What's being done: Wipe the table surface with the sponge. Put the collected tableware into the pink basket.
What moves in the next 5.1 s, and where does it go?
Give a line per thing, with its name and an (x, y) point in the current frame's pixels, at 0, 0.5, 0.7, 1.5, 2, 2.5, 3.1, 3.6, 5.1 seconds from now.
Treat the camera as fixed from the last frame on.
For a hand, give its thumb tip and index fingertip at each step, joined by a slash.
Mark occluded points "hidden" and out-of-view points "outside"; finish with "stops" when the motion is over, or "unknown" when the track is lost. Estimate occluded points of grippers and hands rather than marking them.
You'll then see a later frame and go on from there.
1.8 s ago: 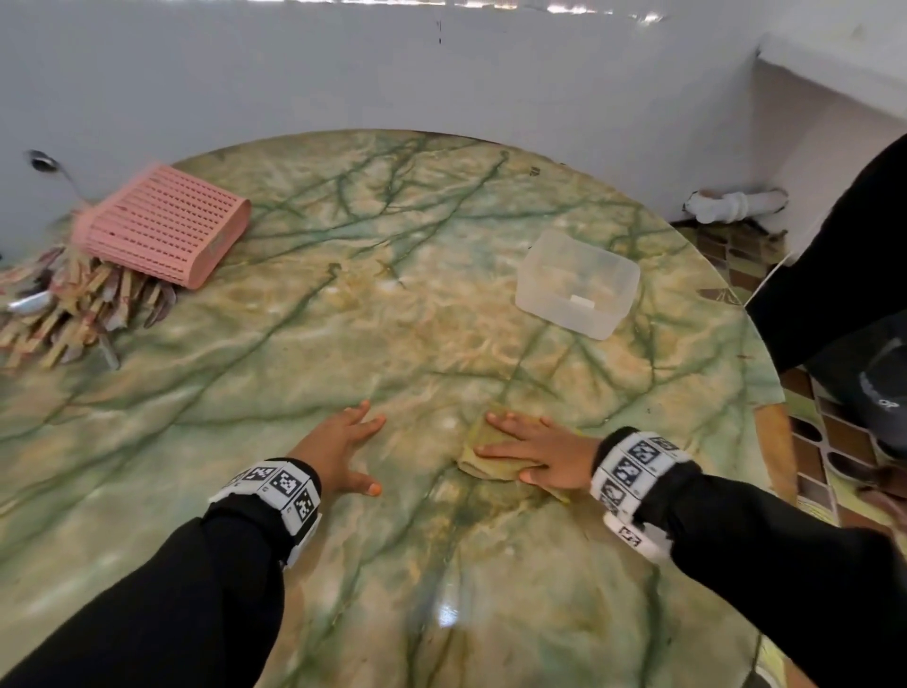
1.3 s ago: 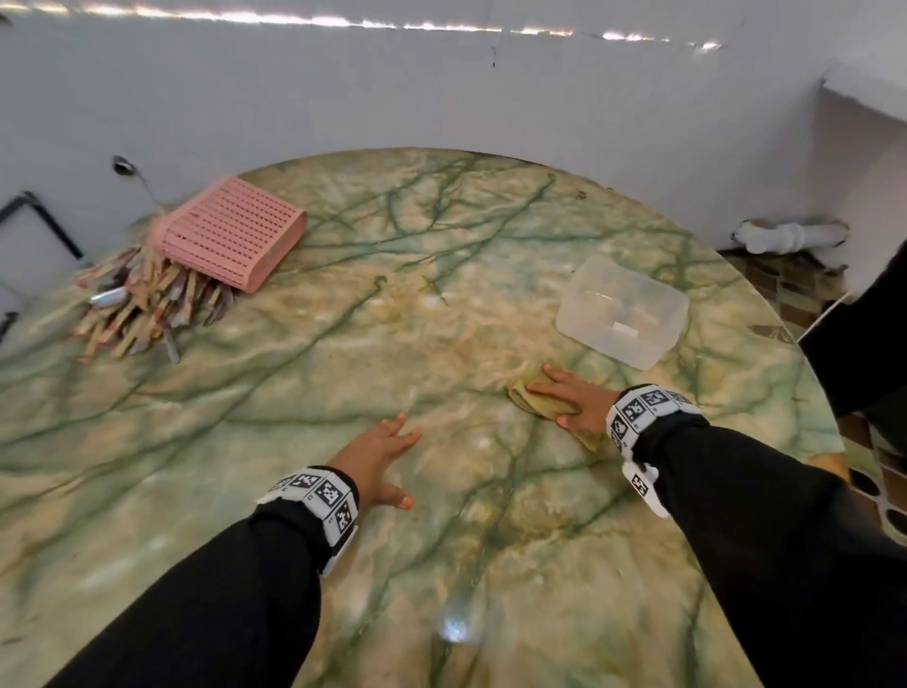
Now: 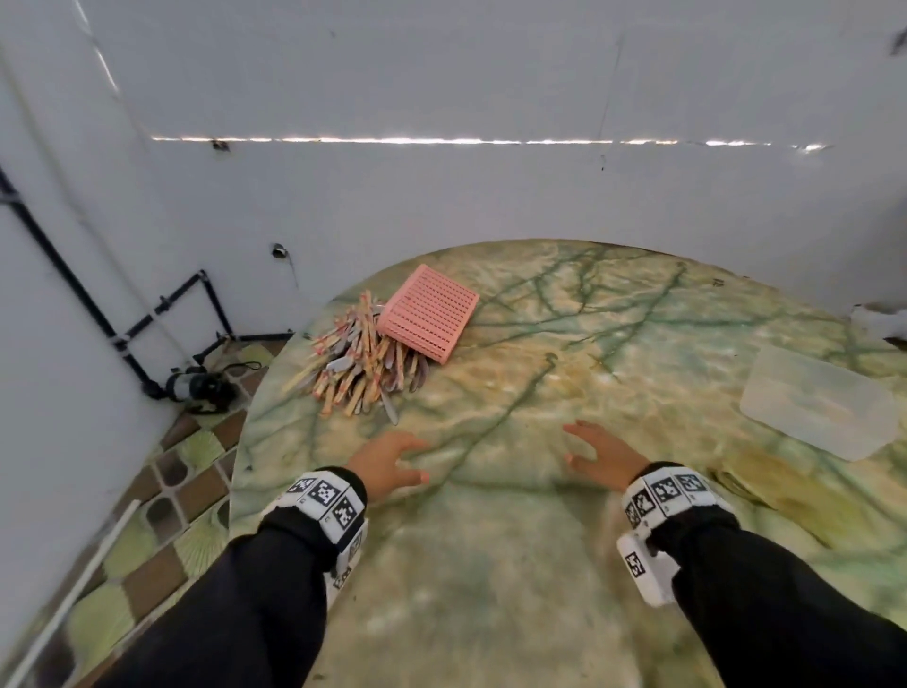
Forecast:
pink perforated cutlery basket: (428, 312) (428, 312) (430, 306) (447, 301) (492, 373) (497, 388) (466, 366) stops
left hand: (427, 473)/(428, 441) (369, 390)/(374, 356) (370, 371)/(373, 337) (391, 334)/(399, 283) (438, 354)/(449, 321) (442, 370)/(452, 329) (349, 344)/(352, 334) (352, 325)/(333, 326) (350, 333)/(344, 341)
right hand: (566, 455)/(564, 419) (408, 392)/(404, 341) (397, 356)/(386, 314) (428, 326)/(448, 303) (524, 408)/(539, 344) (537, 425)/(570, 369) (380, 433)/(406, 417) (358, 334)/(398, 338) (370, 339)/(380, 345)

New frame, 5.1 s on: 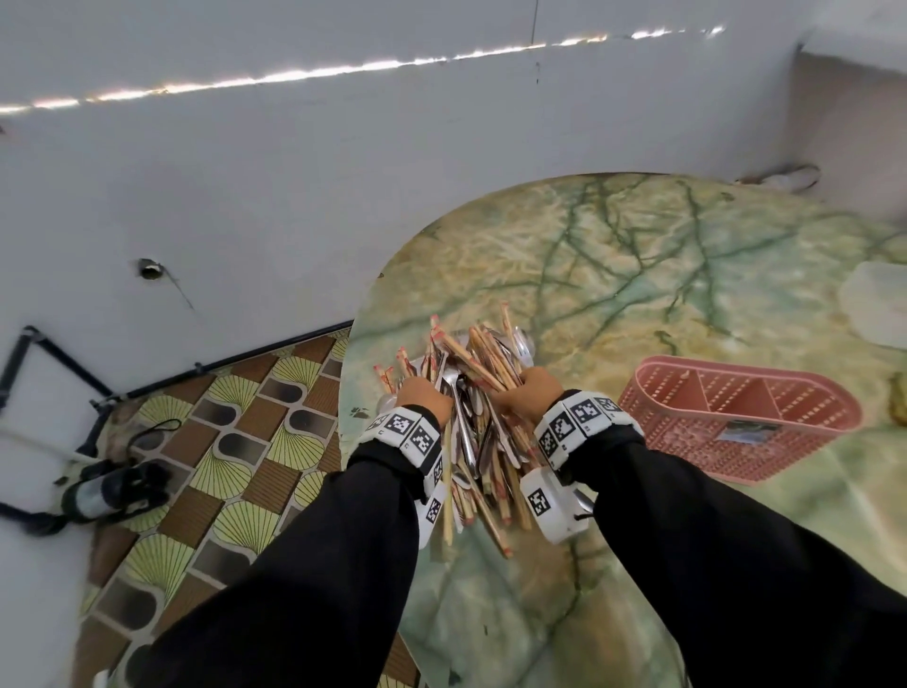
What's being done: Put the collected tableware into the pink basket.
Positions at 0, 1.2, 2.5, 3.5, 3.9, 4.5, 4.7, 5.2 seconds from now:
bunch of wrapped chopsticks and cutlery: (496, 377) (575, 372) (602, 358) (860, 296) (800, 257) (761, 271) (727, 279) (712, 284)
bunch of spoons and chopsticks: (429, 383) (471, 359) (483, 304) (624, 314) (602, 333) (610, 344) (610, 346) (618, 350)
left hand: (446, 398)/(432, 408) (463, 385)/(464, 387) (480, 349)/(466, 323) (658, 371)/(634, 361) (651, 398)/(628, 385) (656, 407)/(627, 389) (656, 412)/(622, 387) (664, 409)/(645, 378)
right hand: (484, 398)/(505, 403) (569, 403)/(574, 413) (581, 378)/(593, 376) (806, 301)/(826, 320) (750, 286)/(764, 270) (714, 285)/(731, 286) (672, 314)/(699, 306) (674, 326)/(686, 315)

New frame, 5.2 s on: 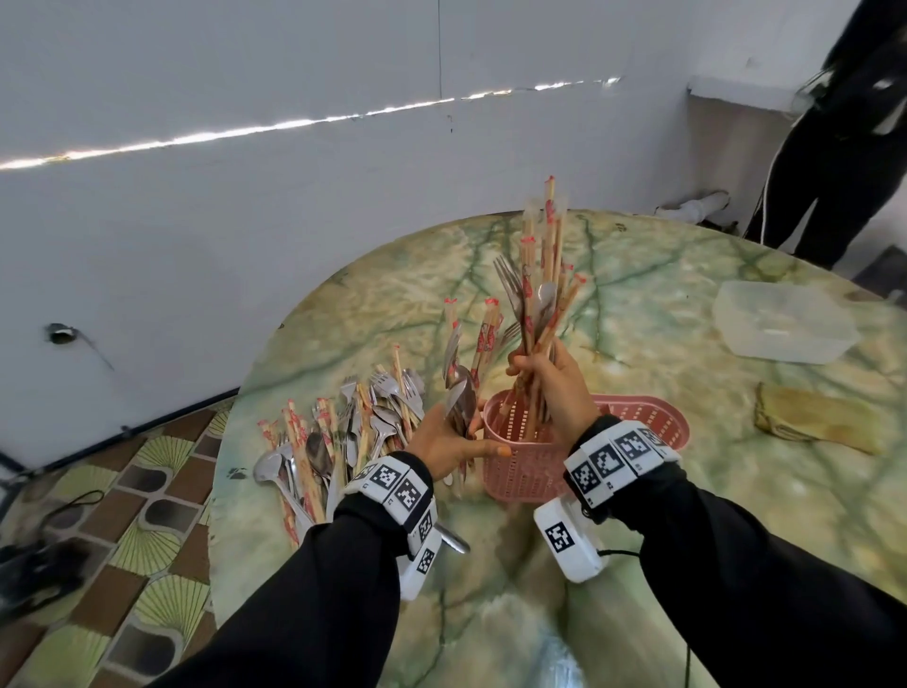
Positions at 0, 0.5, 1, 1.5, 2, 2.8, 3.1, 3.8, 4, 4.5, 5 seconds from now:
bunch of wrapped chopsticks and cutlery: (539, 321) (542, 337) (556, 355) (543, 360) (534, 392) (535, 380) (540, 367) (533, 385) stops
bunch of spoons and chopsticks: (466, 389) (466, 387) (470, 385) (466, 386) (466, 385) (466, 385) (466, 384) (468, 385) (429, 377) (446, 300) (474, 317)
left hand: (511, 444)/(495, 414) (509, 447)/(502, 410) (507, 442)/(501, 411) (509, 441)/(501, 404) (507, 445)/(503, 415) (504, 446)/(494, 415) (506, 443)/(500, 419) (502, 449)/(498, 416) (473, 412)/(458, 411) (488, 324)/(481, 339) (526, 340)/(521, 353)
right hand: (514, 361)/(518, 351) (518, 400)/(516, 367) (519, 350)/(541, 330) (511, 370)/(519, 342) (513, 436)/(507, 353) (519, 387)/(516, 364) (524, 359)/(518, 349) (576, 468)/(571, 391) (584, 459)/(579, 398) stops

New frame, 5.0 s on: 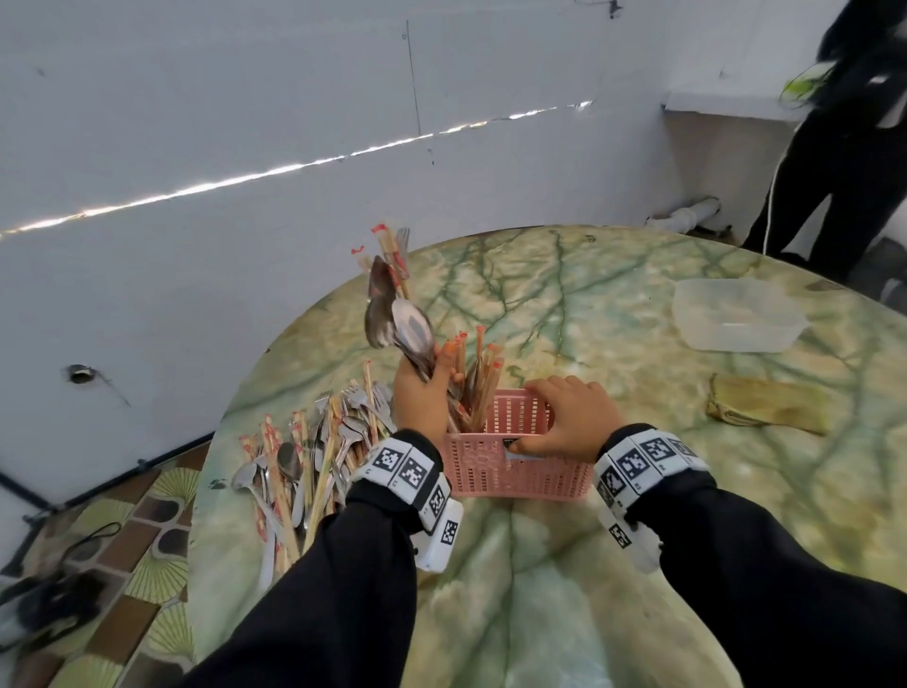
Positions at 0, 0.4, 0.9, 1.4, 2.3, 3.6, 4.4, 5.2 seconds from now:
bunch of spoons and chopsticks: (404, 323) (408, 318) (440, 330) (464, 364) (465, 362) (468, 368) (476, 376) (476, 376)
left hand: (450, 340)/(451, 353) (453, 332)/(428, 339) (477, 335)/(451, 321) (502, 389)/(455, 357) (503, 390)/(438, 318) (494, 435)/(465, 351) (254, 445)/(278, 449) (314, 496)/(287, 472)
right hand: (507, 445)/(519, 388) (508, 445)/(520, 388) (513, 441)/(521, 384) (509, 440)/(523, 381) (509, 438)/(524, 380) (503, 445)/(519, 379) (389, 518)/(395, 495) (306, 482)/(360, 473)

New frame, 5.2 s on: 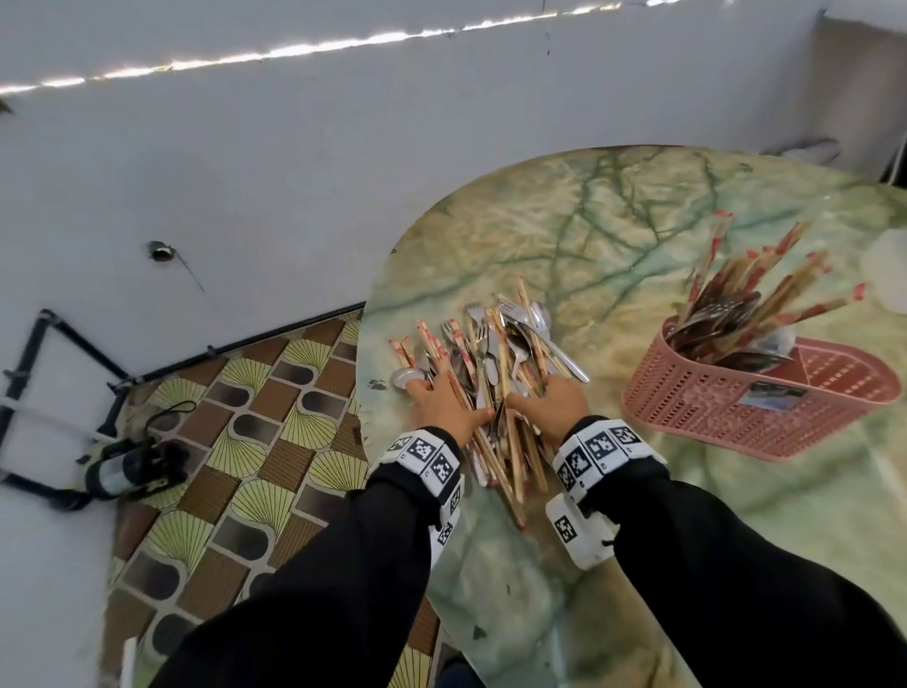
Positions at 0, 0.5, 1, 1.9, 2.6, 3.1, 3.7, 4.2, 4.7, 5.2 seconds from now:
bunch of forks, spoon and chopsticks: (531, 376) (522, 376) (526, 373) (539, 368) (549, 364) (565, 355) (593, 332) (629, 340) (646, 336) outside
bunch of spoon, forks and chopsticks: (453, 386) (442, 388) (455, 382) (476, 379) (479, 380) (494, 367) (497, 336) (507, 335) (506, 313) (716, 283)
left hand: (492, 411)/(455, 382) (477, 420)/(450, 417) (501, 411)/(465, 409) (510, 397)/(486, 410) (491, 382)/(479, 400) (504, 375)/(503, 379) (515, 334)/(520, 334) (525, 342)/(527, 335) (529, 316)/(532, 330) (739, 325)/(744, 309)
right hand: (492, 396)/(528, 394) (505, 410)/(533, 410) (499, 406)/(522, 396) (508, 401)/(524, 393) (536, 389)/(538, 382) (559, 371)/(557, 360) (578, 345)/(577, 337) (625, 362)/(631, 354) (623, 356)/(641, 372) (847, 326)/(861, 353)

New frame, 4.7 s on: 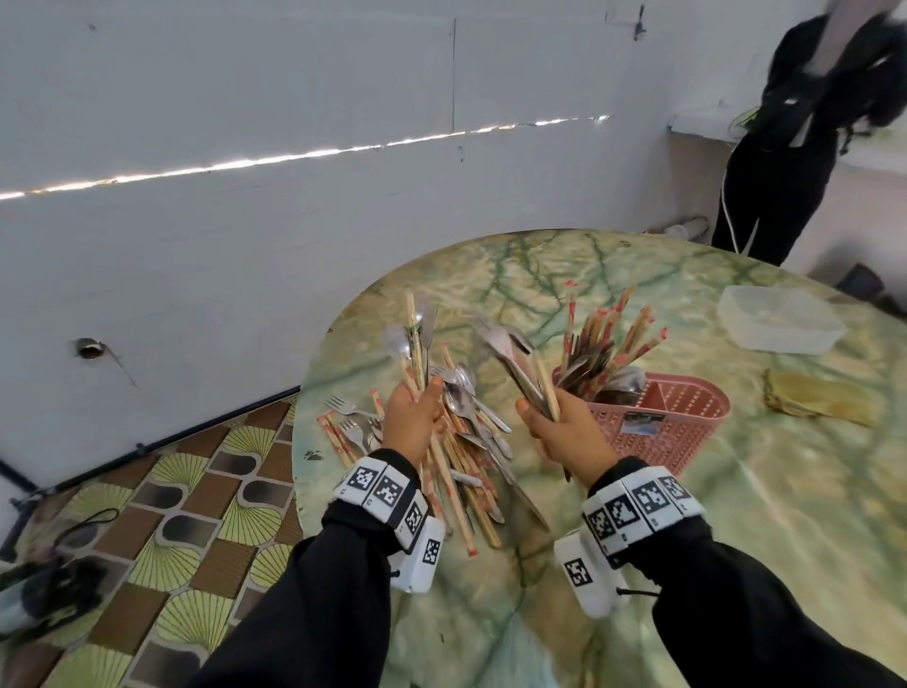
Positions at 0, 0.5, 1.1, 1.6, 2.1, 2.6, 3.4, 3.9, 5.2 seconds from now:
bunch of forks, spoon and chopsticks: (530, 383) (687, 342) (763, 306) (767, 260) (762, 246) (696, 289) (635, 346) (636, 355) (615, 355)
bunch of spoon, forks and chopsticks: (418, 374) (564, 336) (564, 350) (542, 354) (534, 353) stops
left hand: (438, 376)/(441, 388) (587, 367)/(586, 354) (616, 397)/(579, 374) (590, 414)/(562, 380) (585, 409)/(558, 377) (583, 407)/(559, 379) (585, 406)/(559, 381) (584, 408)/(550, 379) (583, 412)/(561, 385)
right hand: (516, 402)/(529, 413) (649, 359)/(665, 378) (729, 315)/(744, 321) (724, 275)/(730, 273) (720, 269)/(724, 259) (651, 307)/(649, 301) (588, 378)/(599, 395) (621, 416)/(606, 378) (588, 375)/(627, 292)

